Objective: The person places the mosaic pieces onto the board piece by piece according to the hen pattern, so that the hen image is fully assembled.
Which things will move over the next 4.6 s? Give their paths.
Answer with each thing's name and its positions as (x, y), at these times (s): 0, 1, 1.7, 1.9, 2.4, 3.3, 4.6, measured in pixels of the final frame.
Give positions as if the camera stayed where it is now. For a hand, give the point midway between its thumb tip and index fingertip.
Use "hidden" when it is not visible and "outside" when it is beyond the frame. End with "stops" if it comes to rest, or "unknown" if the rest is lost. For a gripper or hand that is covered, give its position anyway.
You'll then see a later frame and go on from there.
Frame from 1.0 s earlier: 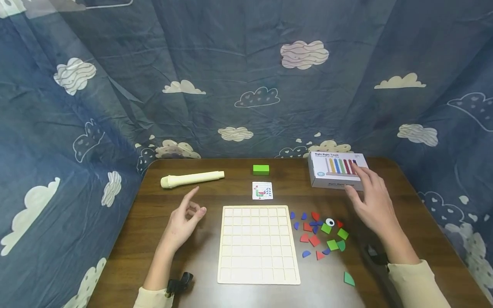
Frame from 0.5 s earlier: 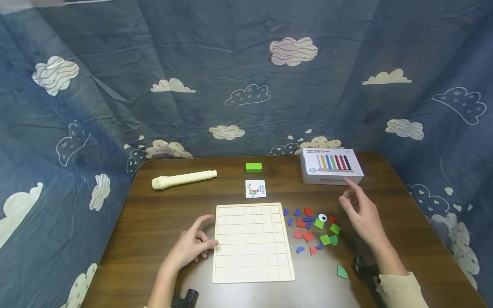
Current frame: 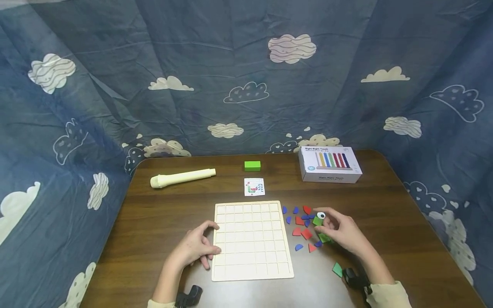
red square tile: (307, 234) (310, 233) (312, 225) (313, 221) (308, 233) hidden hidden
red quarter-circle tile: (297, 233) (297, 233) (297, 233) (297, 233) (297, 233) (296, 231) (260, 214)
right hand: (320, 219) (316, 232) (321, 226) (322, 224) (315, 232) (304, 230) (268, 213)

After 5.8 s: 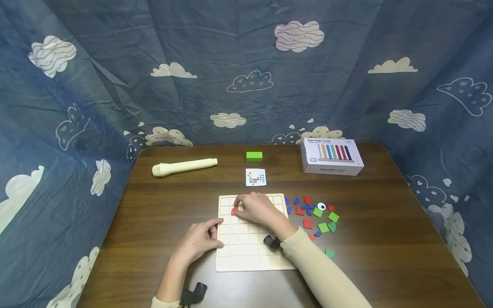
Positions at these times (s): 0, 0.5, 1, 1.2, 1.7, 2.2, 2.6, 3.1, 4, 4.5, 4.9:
red triangle tile: (311, 237) (311, 237) (311, 237) (311, 237) (311, 237) (311, 237) (311, 237) (311, 237) (311, 237) (290, 215) (239, 214)
right hand: (242, 209) (242, 209) (241, 209) (241, 209) (241, 209) (241, 210) (244, 206) (311, 203) (315, 235) (296, 215) (248, 213)

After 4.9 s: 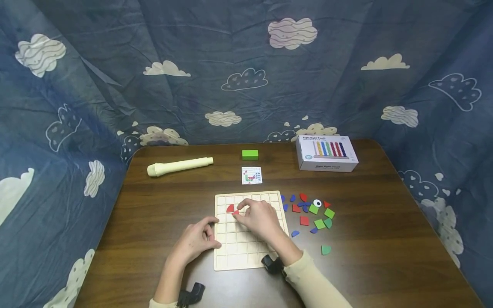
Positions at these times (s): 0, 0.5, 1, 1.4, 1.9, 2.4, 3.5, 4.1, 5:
red triangle tile: (236, 212) (222, 217) stops
round white eye tile: (317, 203) (317, 203) (317, 203) (317, 203) (317, 203) hidden (318, 205) (318, 207) (268, 200)
right hand: (244, 211) (230, 214) (229, 215) (230, 215) (231, 215) (307, 193) (324, 204) (324, 206) (276, 201)

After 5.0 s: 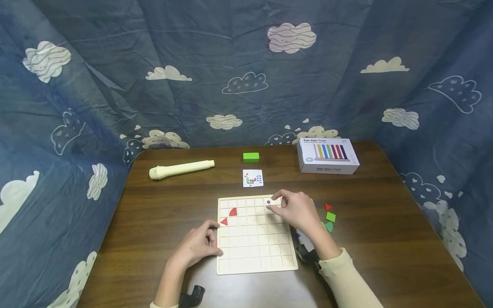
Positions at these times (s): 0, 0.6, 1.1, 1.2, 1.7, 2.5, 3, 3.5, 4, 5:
round white eye tile: (269, 202) (234, 219) stops
light green square tile: (313, 213) (313, 213) (313, 213) (313, 213) (313, 213) (313, 213) (313, 213) (313, 214) (314, 214) (305, 207)
right hand: (277, 203) (242, 219) (242, 220) (241, 220) (239, 220) (232, 220) (233, 219) (303, 205) (323, 213) (312, 209)

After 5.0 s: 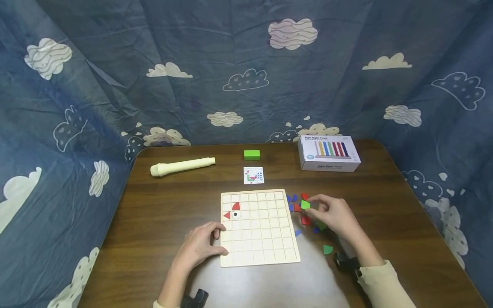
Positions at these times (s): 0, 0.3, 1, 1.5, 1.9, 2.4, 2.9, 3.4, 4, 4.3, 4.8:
light green square tile: (306, 204) (268, 208) (236, 224) stops
left hand: (234, 241) (233, 241) (234, 240) (233, 240) (234, 241) (234, 241) (233, 241) (232, 233) (231, 219) stops
right hand: (313, 206) (277, 209) (245, 224) (245, 223) (246, 224) (246, 223) (274, 210) (344, 207) (340, 213) stops

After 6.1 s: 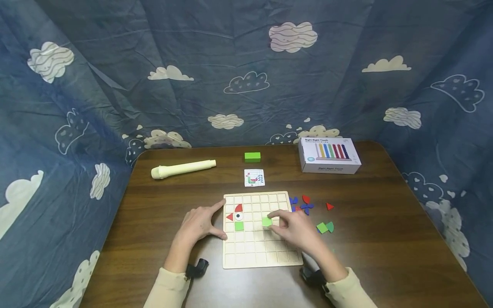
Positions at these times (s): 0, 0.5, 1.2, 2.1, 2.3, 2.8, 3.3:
light green square tile: (267, 222) (240, 235) stops
right hand: (276, 222) (248, 234) (247, 236) (338, 220) (337, 224) (339, 227) (337, 216)

